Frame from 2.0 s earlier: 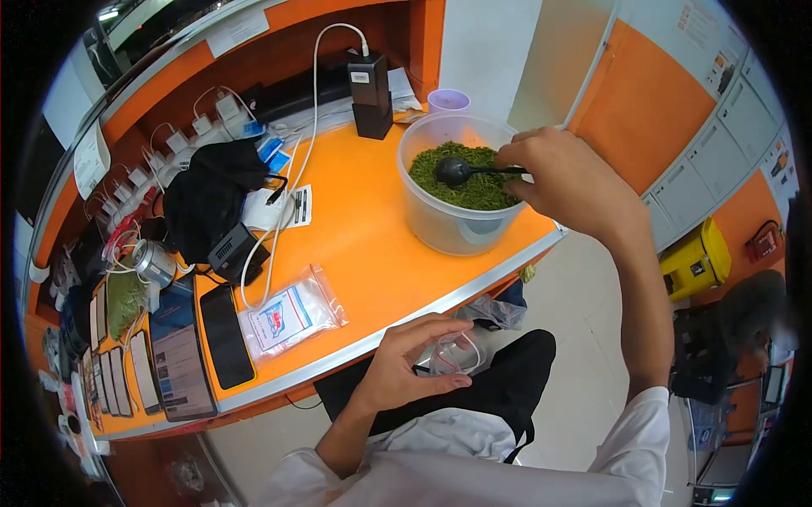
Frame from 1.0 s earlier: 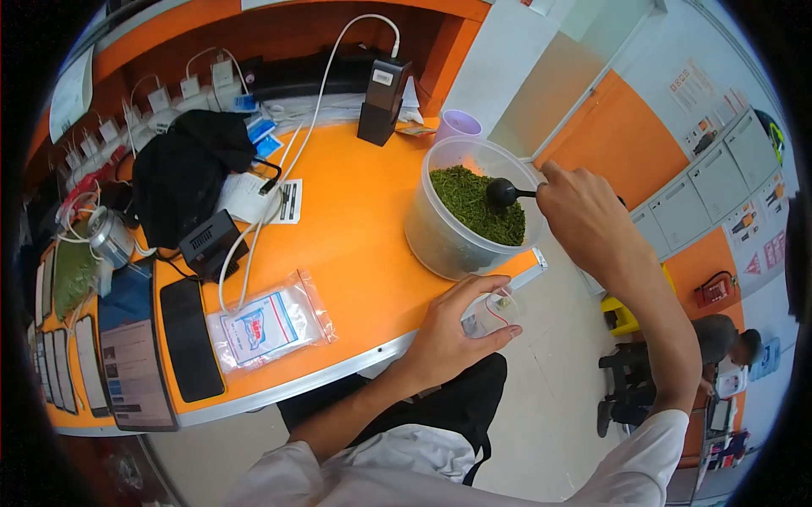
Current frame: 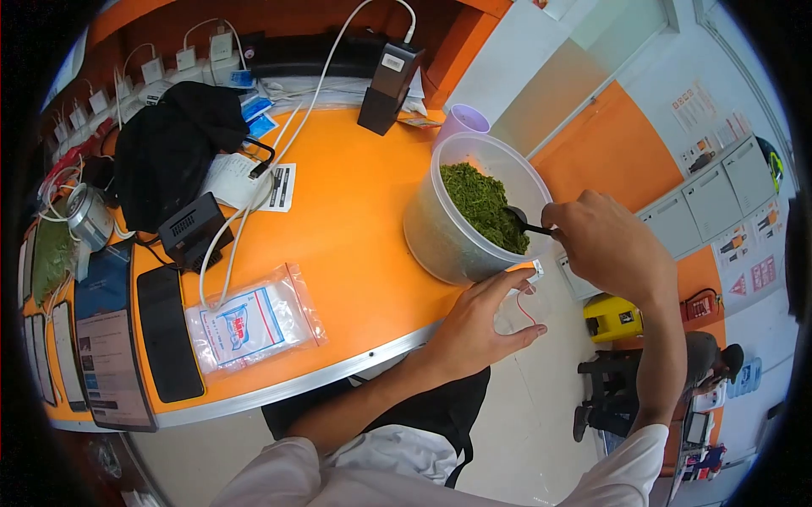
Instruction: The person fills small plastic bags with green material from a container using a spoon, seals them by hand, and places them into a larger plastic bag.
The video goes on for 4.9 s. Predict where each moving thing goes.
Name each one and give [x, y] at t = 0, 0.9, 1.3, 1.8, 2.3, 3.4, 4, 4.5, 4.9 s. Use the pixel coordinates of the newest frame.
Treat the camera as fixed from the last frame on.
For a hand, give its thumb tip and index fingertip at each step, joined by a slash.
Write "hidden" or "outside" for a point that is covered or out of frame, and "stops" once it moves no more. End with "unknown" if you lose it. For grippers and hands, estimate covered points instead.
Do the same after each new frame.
black plastic spoon: [543, 231] [520, 221] [527, 215] [551, 212] [558, 215] [558, 220] [574, 215] [589, 203] [580, 192]
small clear zip bag with red seal: [515, 312] [493, 321] [478, 322] [456, 330] [473, 303] [477, 171] [478, 166] [495, 168] [495, 167]
left hand: [539, 331]/[533, 270] [518, 342]/[509, 282] [502, 345]/[498, 285] [479, 359]/[481, 290] [493, 336]/[510, 245] [481, 202]/[490, 139] [473, 203]/[497, 140] [496, 219]/[523, 150] [500, 206]/[520, 145]
right hand: [570, 232]/[556, 229] [539, 215]/[522, 211] [545, 213]/[532, 217] [569, 219]/[569, 223] [570, 220]/[568, 224] [569, 222]/[564, 225] [587, 219]/[585, 222] [599, 203]/[593, 207] [590, 193]/[588, 200]

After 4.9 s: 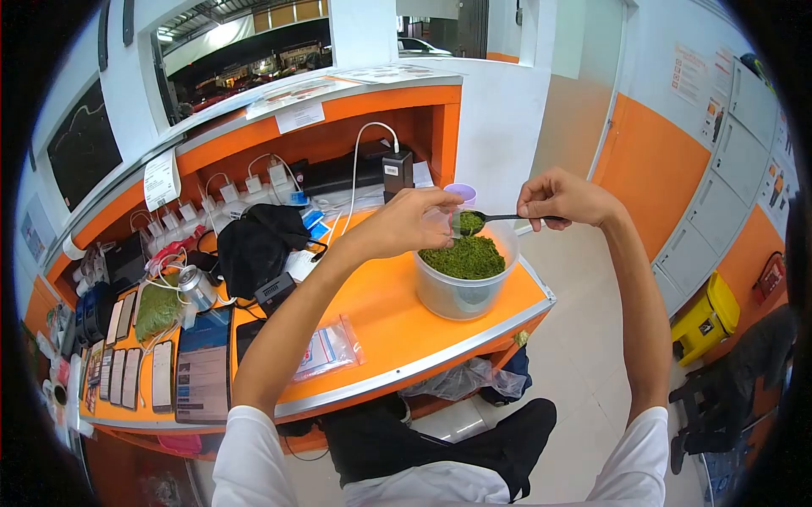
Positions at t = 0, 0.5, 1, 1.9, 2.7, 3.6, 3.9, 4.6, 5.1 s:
black plastic spoon: [510, 217] [478, 217] [488, 197] [499, 193] [487, 230] [495, 246] stops
small clear zip bag with red seal: [443, 223] [450, 222] [450, 198] [457, 200] [405, 197] [457, 224] [472, 238] [496, 271] [528, 311]
left hand: [449, 247]/[461, 203] [463, 235]/[470, 207] [463, 222]/[456, 162] [483, 211]/[465, 197] [403, 157]/[445, 148] [481, 238]/[480, 214] [493, 249]/[492, 226] [493, 302]/[491, 270] [520, 300]/[520, 286]
right hand: [523, 214]/[526, 220] [493, 214]/[494, 220] [514, 199]/[509, 192] [521, 191]/[513, 188] [508, 225]/[503, 218] [511, 191]/[509, 163] [527, 198]/[522, 160] [540, 240]/[537, 244] [562, 282]/[560, 286]

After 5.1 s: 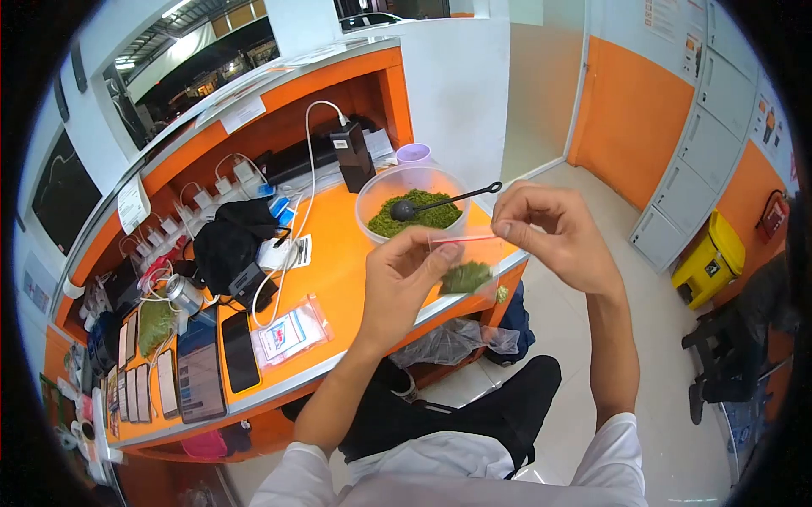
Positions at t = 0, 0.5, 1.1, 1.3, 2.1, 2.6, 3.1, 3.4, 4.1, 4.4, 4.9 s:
small clear zip bag with red seal: [464, 265] [452, 282] [437, 302] [434, 318] [497, 344] stops
left hand: [453, 254]/[455, 238] [444, 271]/[446, 266] [431, 293]/[434, 286] [425, 308]/[427, 301] [473, 311]/[475, 311] [471, 306]/[473, 308] stops
right hand: [497, 228]/[499, 233] [482, 261]/[487, 260] [447, 293]/[447, 286] [450, 311]/[454, 307] [519, 336]/[520, 333] stops

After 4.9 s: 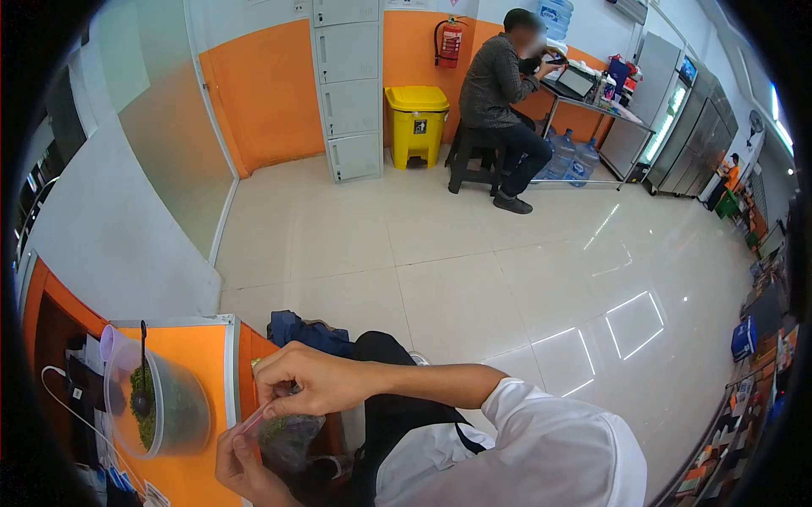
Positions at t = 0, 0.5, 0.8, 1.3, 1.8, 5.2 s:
small clear zip bag with red seal: [272, 432] [271, 431] [270, 433] [270, 434] [253, 484] hidden
left hand: [230, 433]/[241, 425] [229, 433]/[238, 425] [228, 434]/[238, 425] [228, 435]/[237, 427] outside/[247, 496] unknown
right hand: [269, 419]/[274, 411] [267, 419]/[273, 412] [267, 420]/[273, 412] [267, 422]/[272, 414] [241, 455]/[233, 451] unknown

